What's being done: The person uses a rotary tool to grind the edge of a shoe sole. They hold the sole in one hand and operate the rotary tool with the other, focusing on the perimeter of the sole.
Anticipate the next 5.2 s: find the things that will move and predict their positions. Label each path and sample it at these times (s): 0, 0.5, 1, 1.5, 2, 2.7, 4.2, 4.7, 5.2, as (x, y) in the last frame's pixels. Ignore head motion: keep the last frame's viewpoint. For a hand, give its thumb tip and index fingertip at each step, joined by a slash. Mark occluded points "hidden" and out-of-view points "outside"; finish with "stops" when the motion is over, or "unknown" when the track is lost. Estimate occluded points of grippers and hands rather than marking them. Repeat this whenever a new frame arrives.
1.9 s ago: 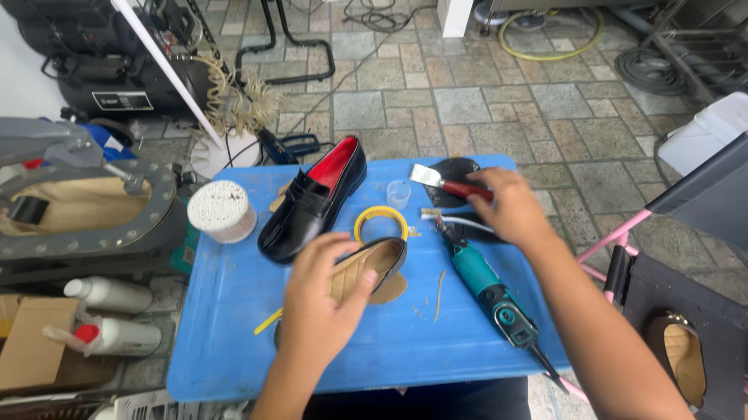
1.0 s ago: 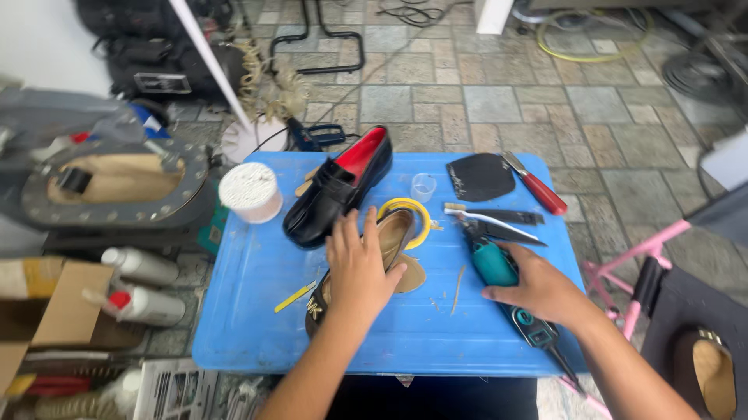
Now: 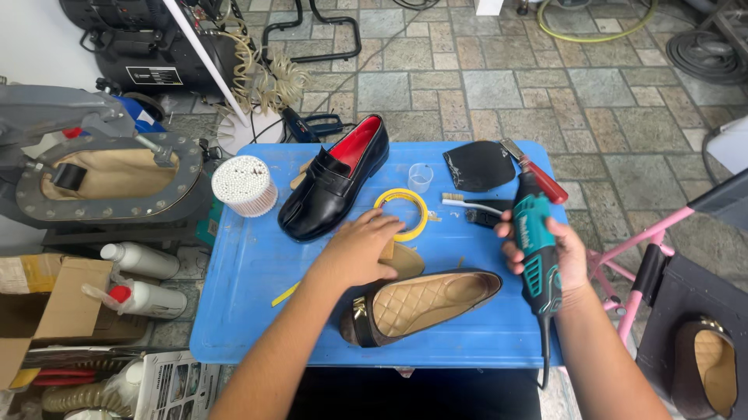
teal rotary tool: (535, 245) (520, 246) (531, 243) (572, 230) (600, 217) (583, 219) (561, 223) (570, 215) (555, 219)
yellow tape roll: (401, 213) (385, 212) (385, 218) (491, 125) (507, 146) (491, 165) stops
tan rubber sole piece: (404, 261) (398, 257) (393, 257) (489, 163) (492, 180) stops
black loafer with red lining: (334, 177) (334, 177) (334, 177) (334, 177) (334, 177) (334, 177) (353, 154) (347, 162) (347, 162)
left hand: (398, 280)/(408, 224) (381, 284)/(386, 230) (387, 278)/(377, 236) (490, 173)/(477, 145) (504, 172)/(497, 124) (484, 184)/(491, 165) (371, 181)/(319, 125) (547, 294)/(529, 247) (542, 297)/(518, 246)
right hand: (555, 223)/(508, 218) (538, 221)/(494, 220) (540, 220)/(499, 220) (578, 219)/(528, 208) (593, 212)/(546, 199) (585, 210)/(540, 196) (558, 211)/(515, 200) (572, 204)/(528, 194) (567, 207)/(529, 194)

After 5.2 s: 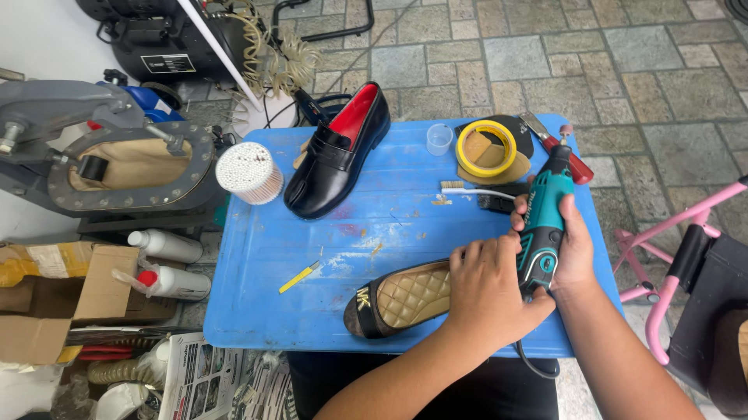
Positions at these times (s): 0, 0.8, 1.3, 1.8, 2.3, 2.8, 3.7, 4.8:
brown patterned flat shoe: (409, 299) (384, 254) (390, 260) (377, 240) (344, 177) (355, 236) (369, 246) (373, 249)
teal rotary tool: (545, 222) (529, 246) (512, 256) (501, 252) (478, 231) (465, 214) (527, 204) (484, 215)
left hand: (540, 297)/(515, 243) (391, 242)/(407, 241) (406, 268)/(392, 255) (389, 226)/(406, 182) (329, 199)/(296, 156) (304, 279)/(333, 228) (390, 195)/(400, 197) (391, 197)/(390, 197)
right hand: (573, 198)/(532, 182) (547, 214)/(500, 203) (520, 217)/(478, 205) (503, 221)/(473, 207) (488, 196)/(448, 188) (467, 183)/(437, 175) (509, 234)/(500, 188) (466, 237)/(464, 191)

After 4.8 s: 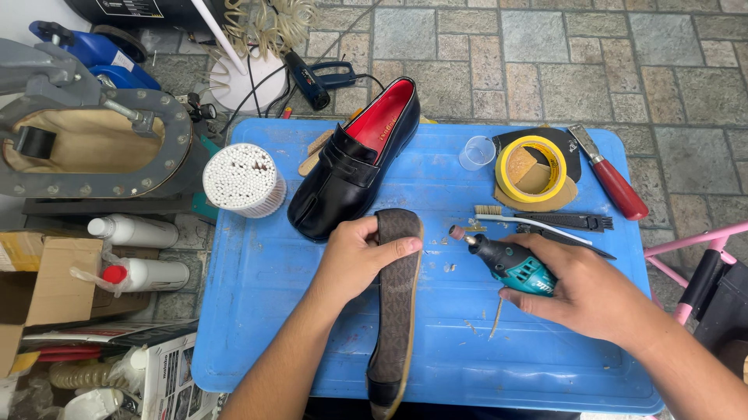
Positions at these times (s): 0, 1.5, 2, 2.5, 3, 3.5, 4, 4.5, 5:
right hand: (504, 299)/(501, 237) (502, 299)/(501, 236) (499, 303)/(495, 239) (502, 302)/(496, 239) (500, 308)/(493, 242) (503, 302)/(498, 236) (501, 302)/(497, 239) (504, 300)/(497, 237) (512, 315)/(502, 250)

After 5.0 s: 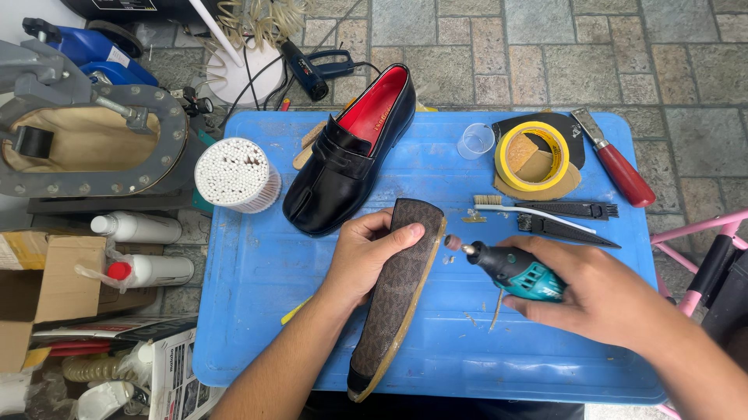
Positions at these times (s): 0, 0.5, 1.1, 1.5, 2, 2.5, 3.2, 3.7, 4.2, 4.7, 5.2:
brown patterned flat shoe: (396, 297) (395, 298) (389, 301) (398, 313) stops
teal rotary tool: (529, 278) (539, 261) (537, 284) (568, 276) (522, 265) (514, 264) (514, 265) (514, 272) stops
left hand: (416, 229)/(415, 236) (412, 223)/(419, 217) (418, 226)/(420, 221) (429, 239)/(433, 235) (419, 229)/(422, 228) (421, 229)/(423, 228) stops
right hand: (512, 312)/(502, 245) (525, 286)/(530, 254) (518, 311)/(519, 248) (551, 305)/(546, 239) (505, 291)/(503, 229) (498, 291)/(496, 229) (498, 292)/(496, 231) (500, 298)/(492, 233) stops

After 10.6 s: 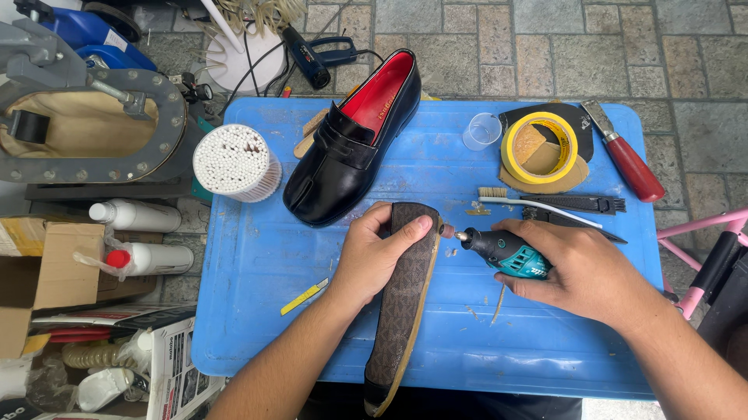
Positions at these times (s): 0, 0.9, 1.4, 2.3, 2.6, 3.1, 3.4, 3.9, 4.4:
teal rotary tool: (521, 258) (515, 270) (517, 271) (504, 270) (503, 270) (502, 275) (502, 276) (511, 263) (504, 273)
right hand: (503, 286)/(496, 222) (499, 299)/(487, 240) (498, 299)/(493, 236) (486, 298)/(481, 238) (487, 298)/(481, 238) (487, 300)/(481, 240) (486, 302)/(479, 239) (491, 292)/(486, 231) (490, 300)/(480, 238)

